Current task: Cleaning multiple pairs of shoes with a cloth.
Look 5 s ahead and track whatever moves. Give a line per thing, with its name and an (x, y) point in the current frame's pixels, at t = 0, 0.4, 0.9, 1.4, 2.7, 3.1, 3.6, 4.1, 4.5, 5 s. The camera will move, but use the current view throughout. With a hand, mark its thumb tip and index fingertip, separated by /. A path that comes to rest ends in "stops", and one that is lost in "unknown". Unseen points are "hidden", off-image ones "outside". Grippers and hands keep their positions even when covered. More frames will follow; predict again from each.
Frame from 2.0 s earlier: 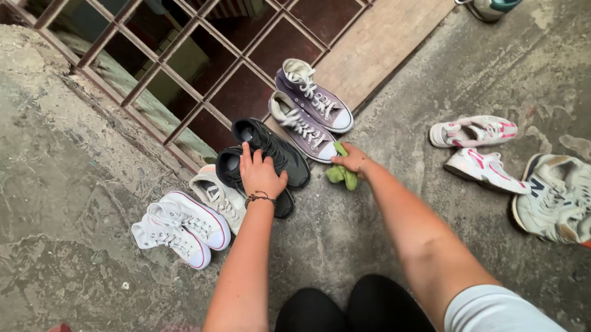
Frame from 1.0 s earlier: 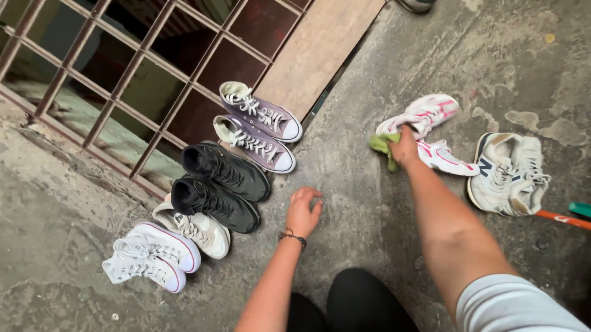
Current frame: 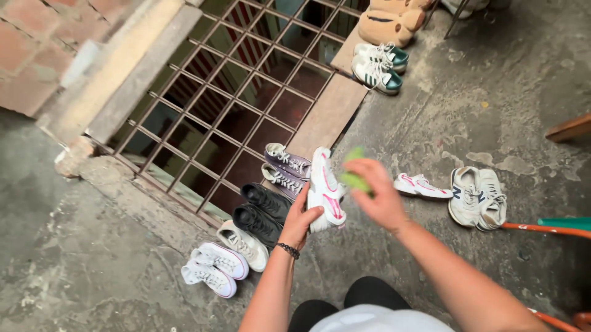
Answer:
green cloth: (355, 175) (326, 170) (364, 145) (381, 163) (324, 178) (313, 154) (286, 214) (330, 228) (386, 178) (361, 210)
white and pink sneaker: (325, 189) (338, 232) (351, 233) (343, 232) (315, 231) (280, 231) (245, 192) (259, 179) (326, 159) (332, 133)
left hand: (322, 209)/(312, 183) (328, 240)/(321, 198) (332, 261)/(323, 198) (340, 226)/(321, 181) (281, 192)/(292, 175) (232, 180)/(263, 165) (203, 167)/(230, 152) (211, 177)/(219, 162) (288, 175)/(287, 163) (330, 178)/(325, 164)
right hand: (358, 185)/(353, 162) (335, 170)/(320, 158) (375, 136)/(358, 129) (383, 149)/(373, 141) (326, 189)/(312, 165) (320, 174)/(305, 156) (308, 227)/(290, 215) (314, 212)/(315, 180) (373, 155)/(370, 131) (350, 187)/(343, 187)

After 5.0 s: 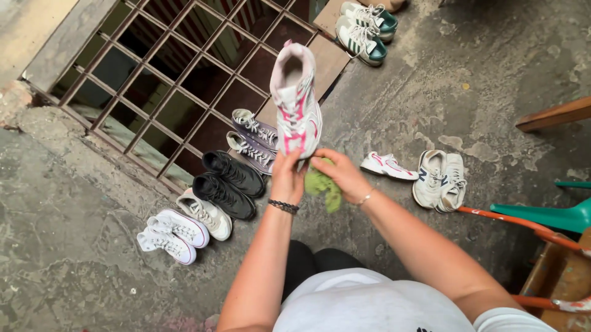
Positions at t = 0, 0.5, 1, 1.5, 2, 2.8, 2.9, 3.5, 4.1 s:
green cloth: (323, 185) (297, 156) (301, 140) (318, 120) (310, 121) (324, 131) (337, 137) (376, 159) (338, 131)
white and pink sneaker: (295, 103) (282, 116) (296, 109) (299, 107) (296, 112) (286, 115) stops
white and pink sneaker: (389, 167) (389, 167) (389, 167) (389, 167) (389, 167) (389, 167) (389, 167) (385, 162) (322, 130)
left hand: (296, 150)/(293, 135) (276, 136)/(274, 127) (285, 131)/(279, 124) (297, 132)/(298, 129) (293, 133)/(296, 132) (298, 135)/(302, 133) (301, 135)/(304, 133) (314, 140)/(317, 139) (315, 117)/(304, 114)
right hand: (313, 161)/(308, 160) (293, 131)/(290, 134) (301, 114)/(301, 111) (313, 101)/(315, 102) (306, 103)/(314, 101) (323, 122)/(328, 125) (334, 129)/(340, 132) (378, 164)/(380, 154) (332, 121)/(331, 122)

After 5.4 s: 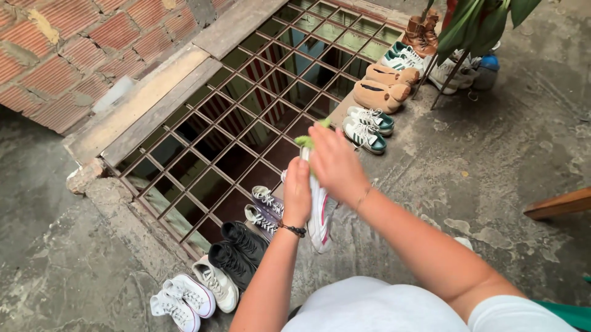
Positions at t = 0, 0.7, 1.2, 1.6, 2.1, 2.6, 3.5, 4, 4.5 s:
green cloth: (312, 136) (339, 207) (346, 197) (358, 195) (355, 204) (355, 161) (337, 143) (315, 140) (328, 137)
white and pink sneaker: (318, 205) (272, 158) (299, 147) (309, 153) (318, 149) (298, 162) (305, 174) (313, 186) (321, 191)
left hand: (302, 163)/(310, 160) (214, 153)/(233, 124) (281, 159)/(245, 144) (295, 160)/(290, 157) (313, 163)/(272, 150) (301, 173)/(303, 161) (301, 177)/(310, 168) (311, 185)/(313, 171) (326, 193)/(325, 179)
right hand: (315, 153)/(313, 132) (340, 194)/(331, 180) (339, 179)/(340, 159) (348, 183)/(353, 159) (346, 193)/(360, 173) (360, 164)/(356, 144) (343, 154)/(338, 121) (319, 156)/(314, 129) (332, 142)/(329, 127)

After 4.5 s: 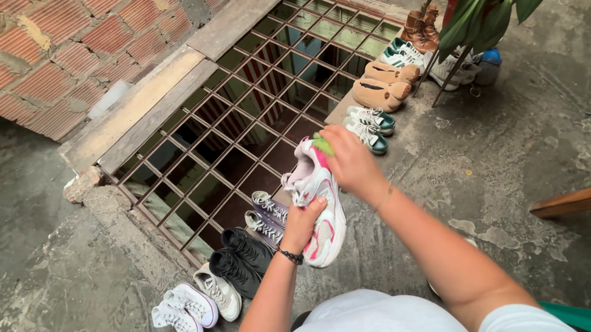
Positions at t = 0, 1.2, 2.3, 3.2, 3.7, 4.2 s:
green cloth: (322, 145) (317, 194) (327, 200) (301, 207) (343, 136) (334, 141)
white and pink sneaker: (317, 201) (294, 182) (276, 176) (277, 170) (302, 189) (322, 186)
left hand: (322, 201)/(321, 184) (285, 178)/(302, 172) (269, 169)/(284, 165) (282, 172)/(296, 172) (314, 198)/(300, 176) (318, 206)/(298, 176)
right hand: (326, 150)/(323, 134) (322, 197)/(307, 189) (336, 203)/(321, 180) (306, 203)/(295, 189) (343, 136)/(344, 108) (325, 159)/(320, 138)

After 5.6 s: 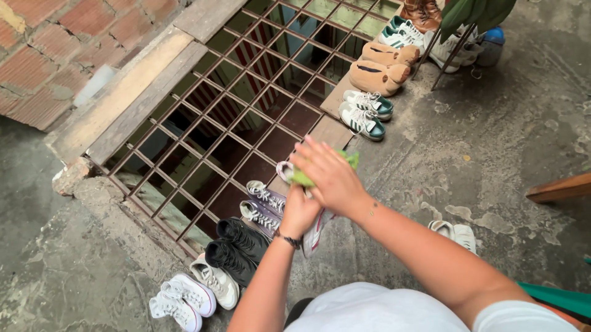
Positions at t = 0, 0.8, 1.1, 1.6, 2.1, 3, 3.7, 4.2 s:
green cloth: (321, 170) (331, 156) (332, 211) (333, 202) (308, 205) (314, 192) (341, 205) (418, 232)
white and pink sneaker: (314, 226) (303, 188) (279, 181) (302, 173) (285, 179) (290, 173) (283, 180) (283, 180)
left hand: (328, 191)/(314, 166) (304, 182)/(295, 166) (255, 177)/(267, 165) (258, 189)/(253, 183) (273, 208)/(273, 204) (283, 213)/(284, 210) (333, 210)/(333, 204) (357, 221)/(358, 216)
right hand: (310, 181)/(293, 157) (321, 140)/(318, 149) (318, 194)/(312, 197) (327, 186)/(325, 187) (304, 186)/(302, 188) (308, 184)/(309, 180) (340, 203)/(341, 197) (418, 223)/(425, 221)

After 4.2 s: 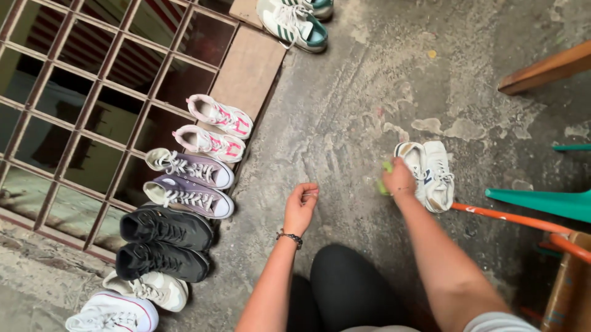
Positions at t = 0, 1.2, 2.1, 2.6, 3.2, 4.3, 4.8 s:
green cloth: (385, 178) (329, 195) (226, 181) (191, 224) (227, 293) (259, 300) (206, 262)
white sneaker with navy N logo: (413, 169) (284, 211) (236, 326) outside (199, 305) outside (283, 275)
left hand: (315, 194)/(315, 187) (258, 172)/(263, 156) (256, 274)/(218, 196) (240, 281)/(199, 210) (235, 266)/(192, 198) (168, 248)/(174, 211) (227, 208)/(237, 188)
right hand: (383, 168)/(391, 163) (317, 188)/(311, 186) (252, 182)/(216, 166) (228, 225)/(195, 231) (227, 286)/(208, 284) (239, 307)/(197, 262) (204, 267)/(188, 257)

